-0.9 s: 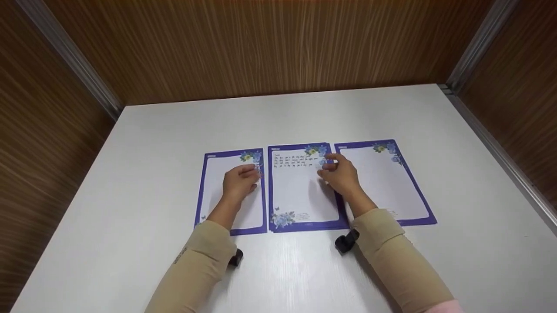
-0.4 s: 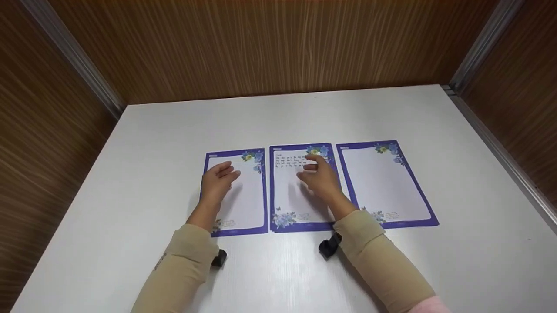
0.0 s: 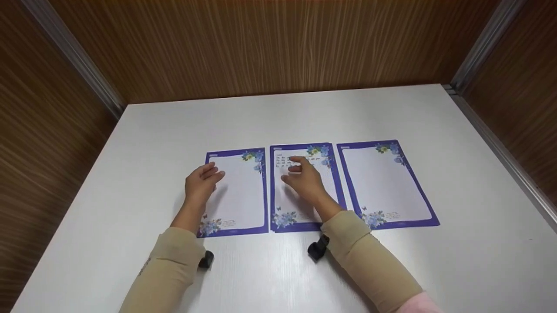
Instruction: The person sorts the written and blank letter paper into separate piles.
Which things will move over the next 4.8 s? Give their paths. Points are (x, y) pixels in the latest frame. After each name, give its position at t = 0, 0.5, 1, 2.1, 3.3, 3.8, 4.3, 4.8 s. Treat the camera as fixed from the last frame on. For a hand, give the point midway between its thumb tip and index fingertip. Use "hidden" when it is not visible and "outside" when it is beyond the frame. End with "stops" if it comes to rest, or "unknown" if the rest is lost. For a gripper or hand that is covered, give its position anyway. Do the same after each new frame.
blank letter paper with purple floral border: (234, 190) (234, 190) (234, 190) (233, 191) (231, 184) (240, 177) (262, 174) (286, 173)
left hand: (224, 166) (211, 169) (212, 183) (213, 189) (203, 173) (213, 168) (236, 164) (259, 162)
right hand: (291, 165) (270, 173) (264, 183) (261, 188) (267, 171) (278, 166) (299, 163) (322, 162)

